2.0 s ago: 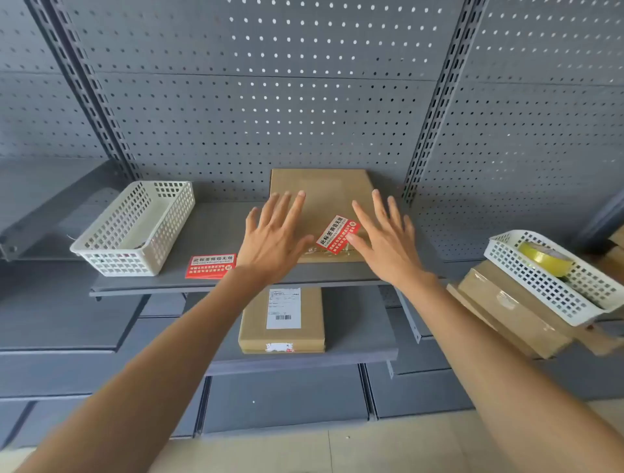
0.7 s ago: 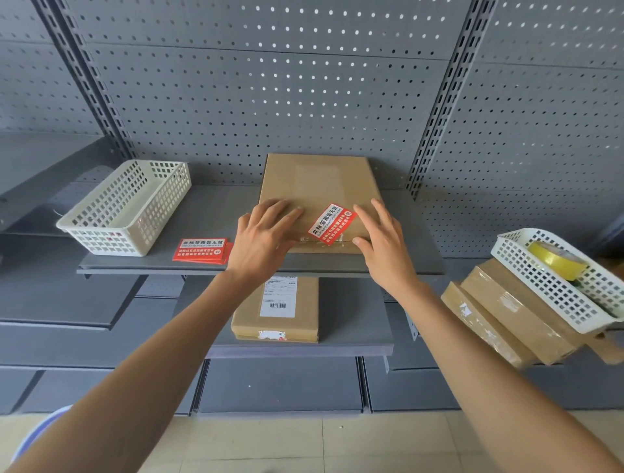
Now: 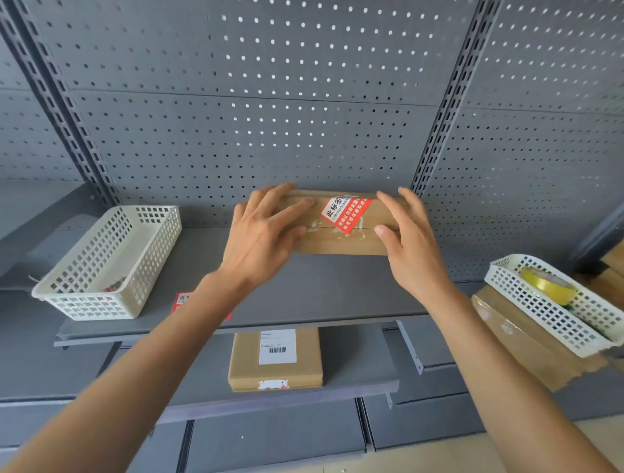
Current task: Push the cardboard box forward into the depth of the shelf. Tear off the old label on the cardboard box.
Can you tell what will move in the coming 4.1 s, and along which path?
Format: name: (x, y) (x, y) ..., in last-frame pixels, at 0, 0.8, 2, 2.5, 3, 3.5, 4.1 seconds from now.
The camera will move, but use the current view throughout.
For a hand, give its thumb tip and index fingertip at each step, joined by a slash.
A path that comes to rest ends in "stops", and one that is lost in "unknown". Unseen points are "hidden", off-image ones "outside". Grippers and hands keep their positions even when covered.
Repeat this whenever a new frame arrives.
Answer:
flat brown cardboard box: (333, 223) (342, 196) (335, 181) (329, 181) (325, 180) stops
red and white seal label: (346, 213) (350, 181) (348, 164) (346, 166) (341, 163) (339, 159) (337, 158)
left hand: (301, 226)/(308, 200) (324, 208)/(314, 172) (322, 208)/(311, 161) (321, 211)/(311, 162) stops
right hand: (382, 225)/(381, 194) (388, 190)/(383, 165) (360, 179)/(361, 168) (357, 172)/(360, 174) (359, 164)/(364, 173) (361, 156)/(363, 160) (365, 163)/(350, 166)

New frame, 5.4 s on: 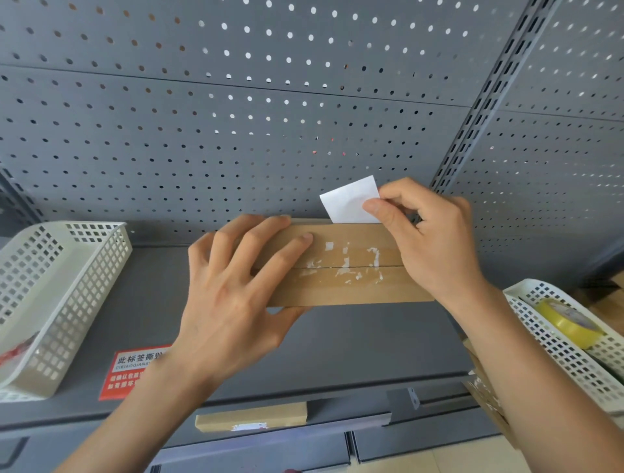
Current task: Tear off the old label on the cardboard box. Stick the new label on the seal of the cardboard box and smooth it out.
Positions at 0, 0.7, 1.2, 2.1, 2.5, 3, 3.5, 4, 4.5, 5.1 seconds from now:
flat brown cardboard box: (334, 263) (329, 286) (323, 289) (331, 278) (333, 245) (329, 210) (326, 211) (324, 214) (325, 214) (331, 220)
red and white seal label: (352, 202) (354, 233) (365, 217) (406, 201) (436, 194) (468, 145) (409, 114) (322, 152) (311, 172) (326, 192)
left hand: (309, 291)/(296, 234) (306, 317)/(301, 276) (301, 325)/(299, 288) (300, 304)/(296, 256) (299, 289)/(295, 214) (304, 234)/(298, 193) (308, 222)/(306, 198) (283, 156)/(291, 187) (281, 175)/(280, 195) (293, 193)/(285, 213)
right hand: (372, 199)/(377, 208) (371, 224)/(379, 238) (386, 209)/(391, 225) (424, 200)/(416, 207) (456, 194)/(452, 199) (489, 155)/(473, 174) (411, 149)/(414, 129) (296, 235)/(336, 154) (336, 213)/(382, 143) (363, 184)/(365, 203)

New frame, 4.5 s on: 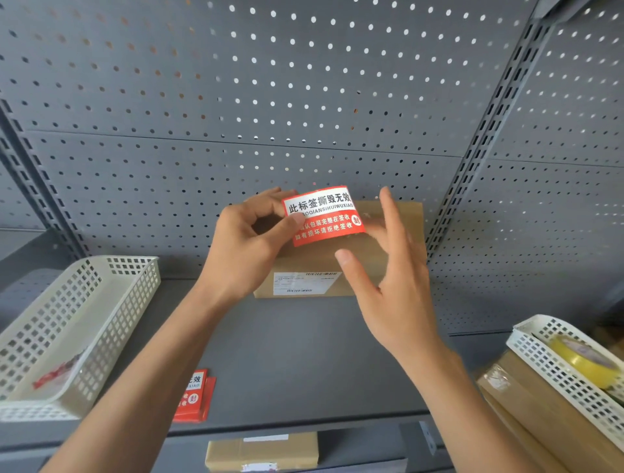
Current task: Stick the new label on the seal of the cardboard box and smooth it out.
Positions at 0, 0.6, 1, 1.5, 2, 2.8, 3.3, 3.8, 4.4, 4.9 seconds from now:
red and white seal label: (324, 216) (336, 231) stops
left hand: (299, 218)/(297, 234) (308, 232)/(302, 249) (316, 227)/(309, 244) (315, 226)/(309, 242) (313, 229)/(303, 243) (340, 242)/(306, 214) (323, 238)/(293, 184) (321, 230)/(295, 188) (317, 234)/(296, 187) (323, 223)/(298, 190)
right hand: (345, 250)/(382, 193) (368, 225)/(370, 241) (369, 228)/(373, 246) (365, 227)/(372, 247) (361, 229)/(372, 245) (336, 243)/(384, 201) (351, 236)/(383, 202) (367, 231)/(380, 207) (362, 234)/(379, 207) (367, 227)/(388, 204)

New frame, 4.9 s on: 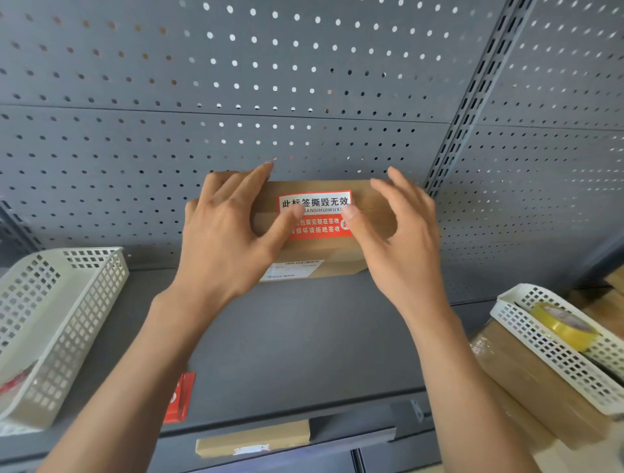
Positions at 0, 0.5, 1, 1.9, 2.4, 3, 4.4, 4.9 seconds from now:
red and white seal label: (316, 215) (315, 217) (316, 219) (315, 224) (315, 227) (316, 233) stops
left hand: (299, 204)/(269, 165) (293, 204)/(266, 176) (276, 198)/(264, 177) (275, 197)/(267, 192) (312, 189)/(264, 196) (286, 195)/(265, 199) (320, 249)/(273, 201) (303, 244)/(278, 198)
right hand: (349, 205)/(371, 178) (341, 204)/(373, 175) (356, 200)/(373, 176) (353, 200)/(372, 185) (317, 193)/(367, 188) (353, 195)/(374, 193) (316, 244)/(359, 181) (345, 241)/(360, 183)

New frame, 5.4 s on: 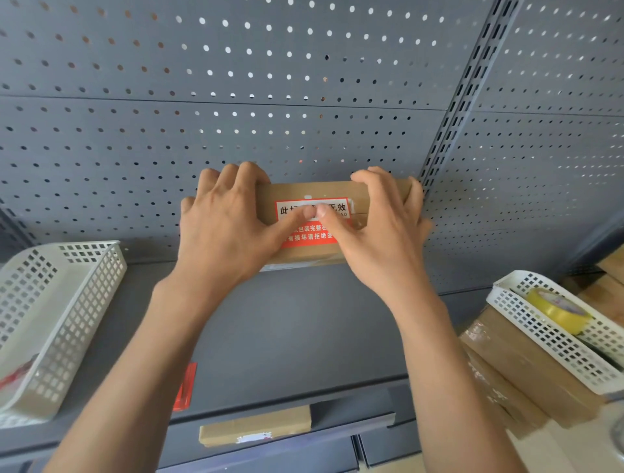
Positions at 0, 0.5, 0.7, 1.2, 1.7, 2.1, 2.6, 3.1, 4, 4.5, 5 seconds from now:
left hand: (313, 207)/(266, 191) (294, 202)/(271, 187) (283, 203)/(271, 188) (293, 191)/(263, 198) (275, 185)/(263, 196) (291, 191)/(265, 197) (305, 227)/(275, 195) (321, 249)/(275, 196) (315, 216)/(275, 200) (295, 208)/(280, 184) (284, 207)/(279, 181)
right hand: (321, 205)/(350, 178) (345, 201)/(352, 175) (355, 202)/(353, 176) (329, 185)/(355, 189) (362, 186)/(359, 190) (350, 188)/(357, 189) (346, 219)/(359, 179) (313, 243)/(360, 173) (318, 207)/(351, 176) (350, 204)/(354, 176) (353, 206)/(355, 176)

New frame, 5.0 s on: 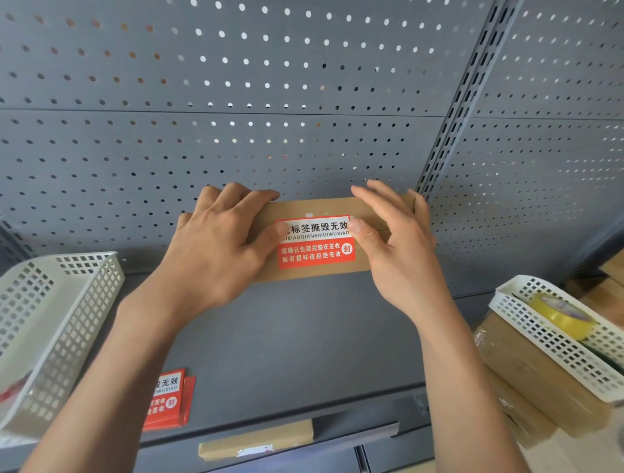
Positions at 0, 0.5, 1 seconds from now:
flat brown cardboard box: (318, 239) (319, 259) (307, 300)
red and white seal label: (316, 242) (318, 264) (310, 349)
left hand: (282, 218)/(277, 191) (295, 274)/(280, 213) (281, 362)/(267, 305)
right hand: (353, 215)/(355, 185) (378, 245)/(362, 209) (364, 331)/(361, 305)

